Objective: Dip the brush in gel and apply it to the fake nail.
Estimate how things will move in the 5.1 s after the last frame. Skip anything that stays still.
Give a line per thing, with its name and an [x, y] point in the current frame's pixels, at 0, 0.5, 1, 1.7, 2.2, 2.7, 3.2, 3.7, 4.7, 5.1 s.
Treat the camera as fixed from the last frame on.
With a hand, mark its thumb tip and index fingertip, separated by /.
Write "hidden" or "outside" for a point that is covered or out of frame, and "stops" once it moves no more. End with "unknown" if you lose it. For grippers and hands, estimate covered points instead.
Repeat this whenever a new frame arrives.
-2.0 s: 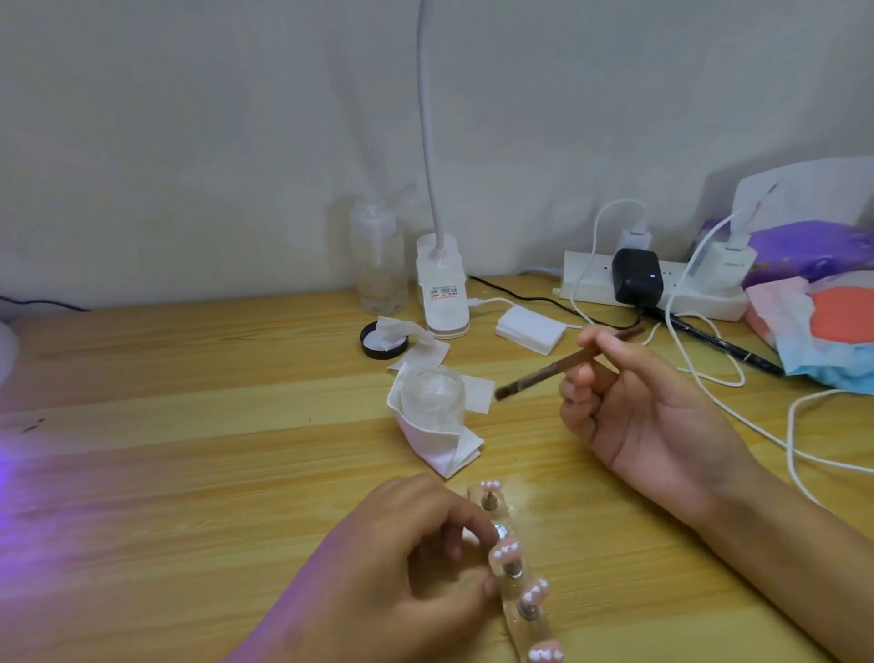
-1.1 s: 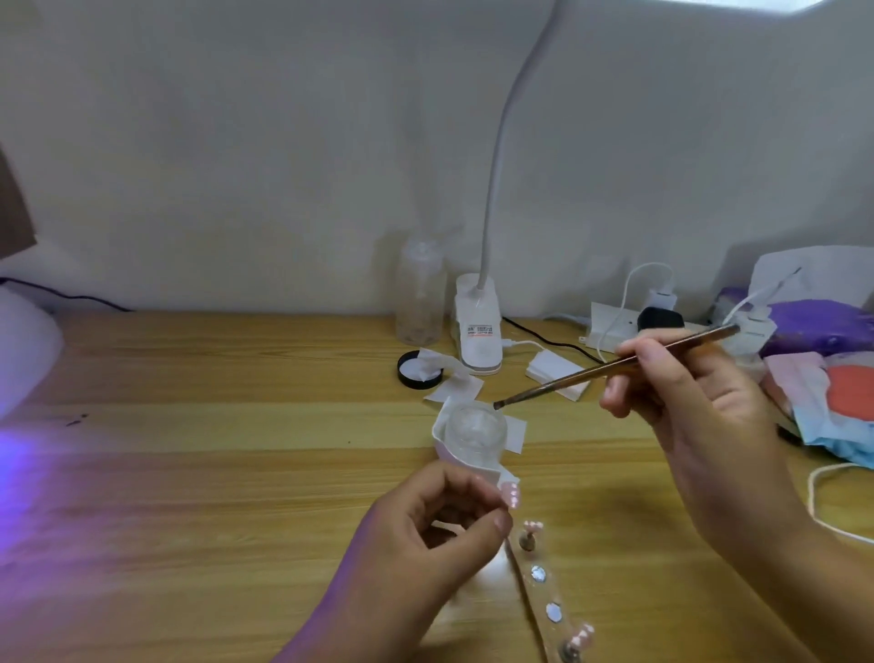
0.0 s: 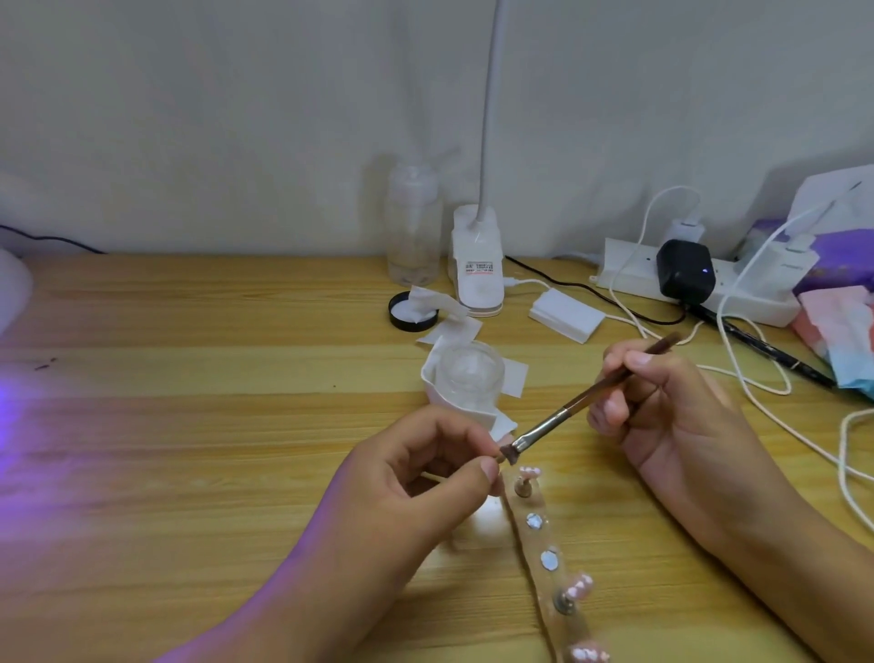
brown-handled nail brush: [591, 394] [611, 385] [607, 385] [599, 384] [602, 368] [590, 383] [607, 370] [613, 379] [616, 359] [613, 360]
pink fake nail on a metal stand: [501, 455] [512, 458] [505, 448] [498, 442] [488, 435] [484, 437] [485, 434] [494, 437] [563, 542] [545, 550]
left hand: [493, 477]/[503, 464] [503, 483]/[505, 472] [497, 469]/[500, 457] [501, 473]/[504, 455] [508, 467]/[499, 456] [500, 473]/[496, 462] [503, 468]/[490, 459] [495, 463]/[490, 454] [580, 566]/[557, 542] [565, 573]/[556, 563]
right hand: [620, 358]/[609, 368] [634, 346]/[631, 359] [639, 354]/[628, 360] [630, 347]/[623, 360] [630, 346]/[623, 354] [623, 355]/[613, 364] [634, 348]/[625, 358] [641, 346]/[637, 357] [642, 335]/[637, 341] [643, 334]/[634, 342]

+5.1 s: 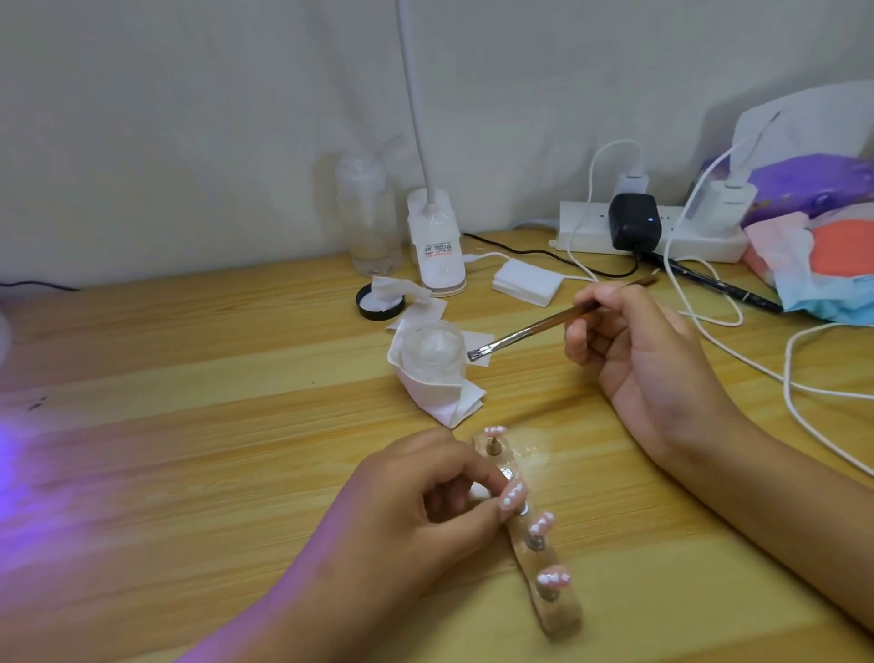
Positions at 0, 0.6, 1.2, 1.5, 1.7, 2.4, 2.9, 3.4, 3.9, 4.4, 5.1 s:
brown-handled nail brush: [563, 317] [566, 313] [442, 256] [463, 271] [537, 275] [583, 348] [587, 354] [599, 346] [603, 317] [584, 354] [585, 336]
pink fake nail on a metal stand: [541, 525] [548, 525] [396, 354] [392, 358] [393, 358] [468, 414] [473, 420] [477, 420] [477, 420] [484, 430] [480, 421]
left hand: [528, 513]/[519, 505] [547, 546]/[554, 547] [413, 372]/[412, 367] [396, 380]/[407, 377] [394, 381]/[409, 377] [456, 439]/[462, 426] [465, 445]/[470, 435] [470, 449]/[470, 434] [469, 447]/[470, 434] [473, 452]/[476, 432] [480, 453]/[478, 435]
right hand: [587, 289]/[577, 298] [594, 286]/[577, 290] [421, 253]/[425, 270] [459, 259]/[452, 271] [548, 262]/[523, 266] [624, 327]/[603, 333] [615, 331]/[597, 340] [634, 318]/[618, 331] [631, 306]/[606, 305] [610, 327]/[592, 332] [614, 314]/[591, 317]

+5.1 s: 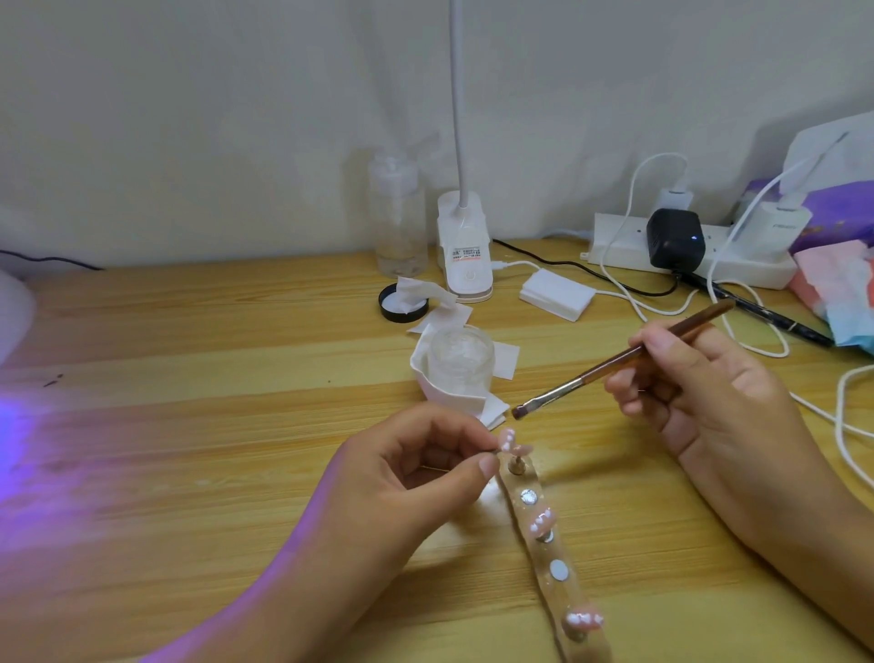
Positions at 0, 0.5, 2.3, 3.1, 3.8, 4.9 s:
brown-handled nail brush: [624, 357] [606, 369] [503, 280] [616, 321] [632, 328] [610, 356]
pink fake nail on a metal stand: [507, 440] [493, 436] hidden [570, 550] stops
pink fake nail on a metal stand: [584, 619] [584, 619] [544, 509] [455, 393] [481, 417] [496, 434]
left hand: [507, 475]/[504, 455] [503, 475]/[497, 449] [525, 400]/[539, 395] [472, 424]/[481, 401] [488, 466]/[489, 436] [504, 478]/[487, 463]
right hand: [659, 336]/[631, 337] [646, 346]/[613, 345] [490, 288]/[470, 298] [654, 328]/[614, 313] [671, 309]/[652, 315] [641, 331]/[628, 336]

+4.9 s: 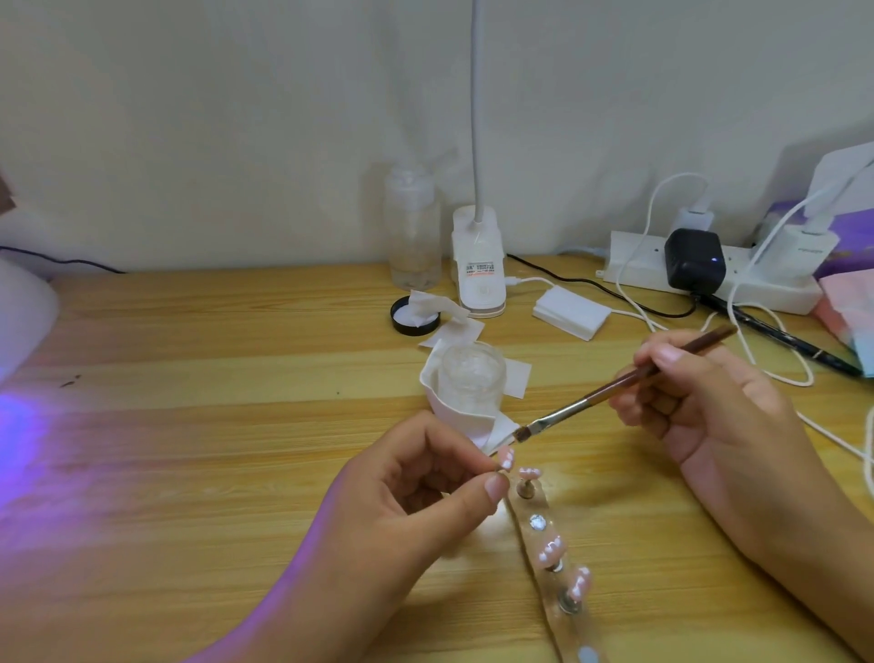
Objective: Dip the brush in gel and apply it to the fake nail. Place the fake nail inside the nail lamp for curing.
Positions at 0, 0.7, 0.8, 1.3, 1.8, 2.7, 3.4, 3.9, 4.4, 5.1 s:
brown-handled nail brush: [625, 381] [641, 368] [656, 341] [640, 377] [625, 382] [627, 394] [657, 341] [564, 411] [582, 433] [580, 443]
pink fake nail on a metal stand: [505, 459] [492, 446] [488, 448] [523, 477] [525, 478] [508, 455] [481, 448] outside [594, 651] [581, 644]
left hand: [512, 506]/[495, 488] [502, 493]/[490, 475] [505, 492]/[491, 464] [516, 504]/[495, 481] [514, 508]/[499, 482] [504, 495]/[494, 479] [505, 474]/[485, 451] outside [599, 654]/[559, 648] [473, 452]/[459, 485]
right hand: [658, 357]/[645, 362] [679, 347]/[654, 340] [686, 330]/[652, 321] [669, 354]/[656, 353] [657, 356]/[643, 358] [659, 386]/[641, 379] [673, 352]/[631, 332] [581, 444]/[550, 431] [575, 455]/[563, 453] outside/[547, 593]

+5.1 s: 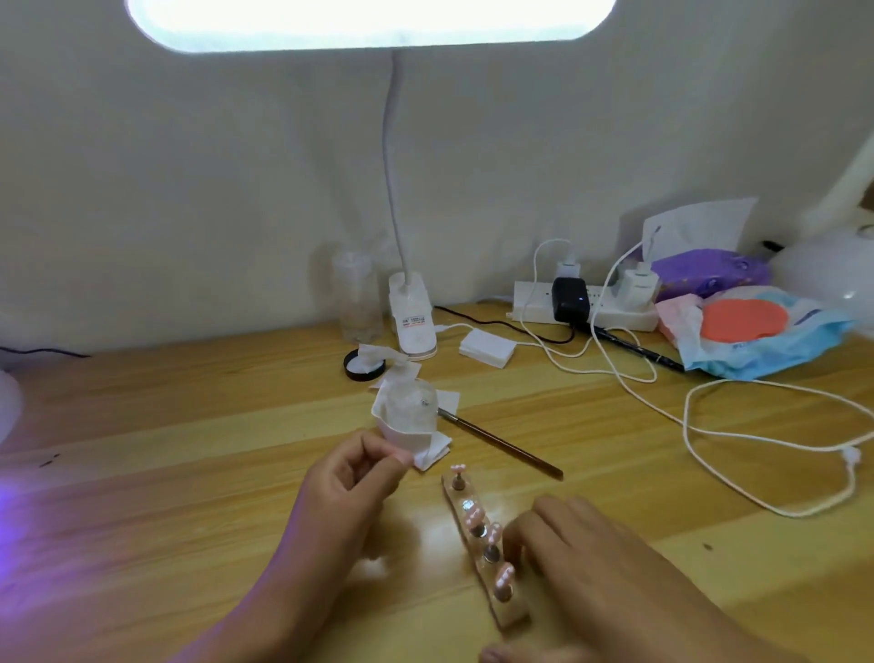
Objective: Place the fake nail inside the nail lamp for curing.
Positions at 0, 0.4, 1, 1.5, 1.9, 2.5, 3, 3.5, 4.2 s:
wooden nail holder strip: [485, 547] [717, 518] outside outside stops
pink fake nail on a metal stand: [474, 518] [719, 490] outside outside outside outside outside outside outside
pink fake nail on a metal stand: [493, 537] [745, 510] outside outside outside outside outside outside outside
pink fake nail on a metal stand: [504, 577] [765, 545] outside hidden hidden hidden hidden hidden outside

